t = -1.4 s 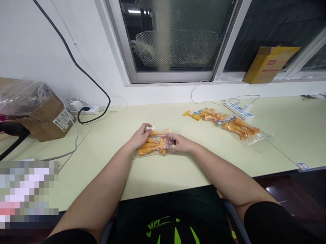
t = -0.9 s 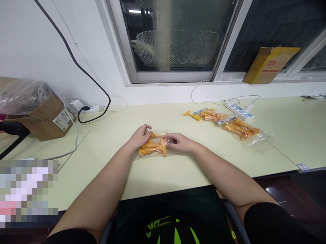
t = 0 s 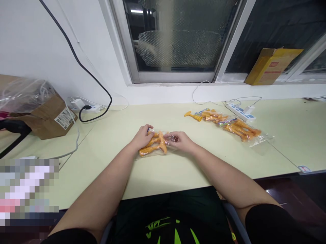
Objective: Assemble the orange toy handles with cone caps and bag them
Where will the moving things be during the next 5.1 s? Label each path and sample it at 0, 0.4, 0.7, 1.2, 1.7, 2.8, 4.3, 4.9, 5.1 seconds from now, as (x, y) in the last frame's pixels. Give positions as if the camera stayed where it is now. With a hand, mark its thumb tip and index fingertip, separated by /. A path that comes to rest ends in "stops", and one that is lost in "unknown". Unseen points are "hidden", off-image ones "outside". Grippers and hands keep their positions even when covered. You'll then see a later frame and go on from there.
clear bag of orange toy handles: (154, 144) (154, 144) (155, 145) (155, 143) (153, 140) (150, 139) (153, 140) (152, 140) (160, 138)
orange toy handle with cone cap: (193, 116) (193, 116) (193, 116) (193, 116) (192, 117) (184, 129) hidden hidden hidden
left hand: (153, 132)/(153, 129) (154, 132)/(153, 129) (153, 132)/(153, 129) (150, 130)/(149, 126) (146, 126)/(145, 121) (173, 141)/(172, 142) (175, 142)/(179, 143) (174, 142)/(180, 142) (166, 137)/(170, 131)
right hand: (165, 143)/(163, 139) (163, 150)/(160, 138) (165, 149)/(161, 144) (186, 126)/(183, 121) (193, 123)/(196, 116) (187, 121)/(189, 122) (170, 142)/(169, 140) (168, 138)/(172, 135) (171, 131)/(171, 132)

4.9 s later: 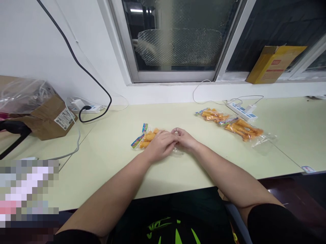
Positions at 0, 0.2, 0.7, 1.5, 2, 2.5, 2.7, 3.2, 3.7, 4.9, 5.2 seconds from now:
clear bag of orange toy handles: (152, 140) (160, 138) (162, 139) (162, 137) (165, 140) (169, 137) (169, 137) (170, 136) (170, 134) (174, 142) (172, 141)
left hand: (174, 143)/(180, 142) (166, 137)/(170, 131) (169, 151)/(174, 135) (156, 123)/(157, 119) (161, 126)/(160, 125) (156, 124)/(160, 120) (153, 123)/(159, 119) (152, 121)/(152, 120) (151, 122)/(146, 117) (173, 147)/(174, 138) (162, 133)/(151, 121)
right hand: (168, 139)/(172, 135) (171, 131)/(171, 132) (177, 134)/(179, 137) (180, 126)/(177, 121) (178, 127)/(176, 126) (183, 121)/(186, 124) (185, 121)/(186, 122) (186, 120)/(188, 123) (191, 117)/(194, 120) (174, 141)/(175, 125) (178, 128)/(177, 128)

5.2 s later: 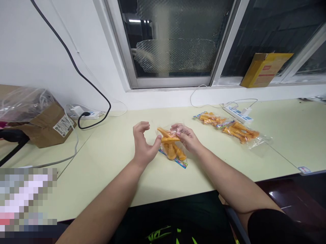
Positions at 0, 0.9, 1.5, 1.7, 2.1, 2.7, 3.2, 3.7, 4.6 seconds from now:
clear bag of orange toy handles: (171, 145) (164, 148) (163, 148) (163, 149) (164, 146) (165, 143) (161, 141) (159, 139) (164, 149)
left hand: (161, 138)/(150, 127) (151, 128)/(151, 134) (149, 127)/(149, 133) (150, 128)/(149, 134) (147, 126)/(147, 131) (158, 135)/(155, 127) (153, 129)/(149, 129) (151, 128)/(146, 128) (159, 133)/(156, 135)
right hand: (177, 133)/(176, 133) (177, 131)/(177, 132) (176, 130)/(177, 130) (175, 131)/(177, 132) (179, 128)/(182, 130) (180, 125)/(180, 123) (175, 143)/(173, 140) (174, 140)/(175, 140) (174, 132)/(173, 135)

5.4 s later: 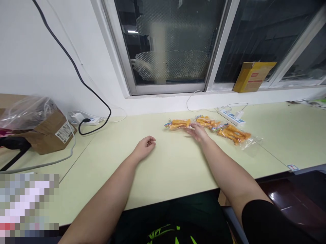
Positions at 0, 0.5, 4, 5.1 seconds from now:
clear bag of orange toy handles: (180, 125) (193, 116) (196, 116) (196, 116)
clear plastic bag with colorful header: (236, 136) (236, 136) (227, 147) (163, 133)
left hand: (155, 144)/(155, 142) (156, 145)/(156, 145) (150, 164)/(155, 160) (156, 130)/(153, 131)
right hand: (191, 124)/(192, 123) (196, 111)/(200, 114) (240, 149)/(239, 148) (179, 132)/(180, 132)

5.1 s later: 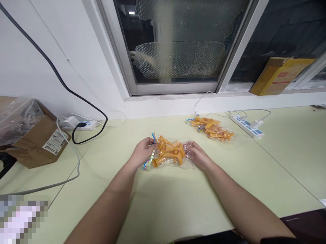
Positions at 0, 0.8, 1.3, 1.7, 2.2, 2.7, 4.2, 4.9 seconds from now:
clear plastic bag with colorful header: (169, 153) (166, 151) (165, 149) (146, 142) (135, 145) (116, 144) hidden (163, 164)
orange toy handle with cone cap: hidden hidden hidden hidden (148, 141) (132, 158) (139, 163) (139, 163)
left hand: (160, 145)/(156, 144) (155, 141)/(150, 141) (156, 140)/(152, 138) (137, 132)/(133, 128) (127, 134)/(123, 129) (107, 133)/(104, 126) unknown
right hand: (187, 147)/(188, 145) (187, 151)/(188, 148) (184, 154)/(184, 147) (182, 162)/(180, 151) (183, 162)/(180, 154) (183, 162)/(180, 155) (183, 157)/(183, 146) (173, 155)/(171, 151)

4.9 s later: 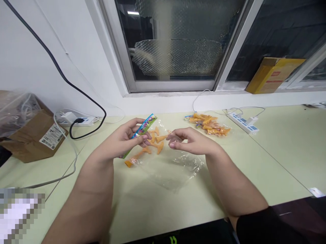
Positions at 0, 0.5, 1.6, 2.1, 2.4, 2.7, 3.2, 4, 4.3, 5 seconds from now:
clear plastic bag with colorful header: (162, 155) (164, 130) (167, 136) (171, 139) (165, 137) (164, 138) (165, 133) (149, 121) stops
orange toy handle with cone cap: (154, 145) (154, 145) (154, 145) (154, 145) (154, 145) (154, 145) (154, 145) (154, 145) (154, 145) (157, 152)
left hand: (150, 139)/(150, 125) (135, 120)/(132, 115) (154, 139)/(154, 121) (148, 137)/(152, 132) (145, 133)/(145, 122) (143, 128)/(139, 119) (148, 131)/(143, 123) (137, 127)/(134, 120) (143, 127)/(145, 124) (157, 138)/(157, 138)
right hand: (172, 145)/(169, 143) (180, 127)/(180, 134) (182, 131)/(177, 121) (187, 121)/(187, 118) (187, 125)/(187, 121) (184, 125)/(189, 128) (184, 123)/(187, 120) (180, 132)/(180, 129) (173, 140)/(170, 133) (171, 143)/(168, 142)

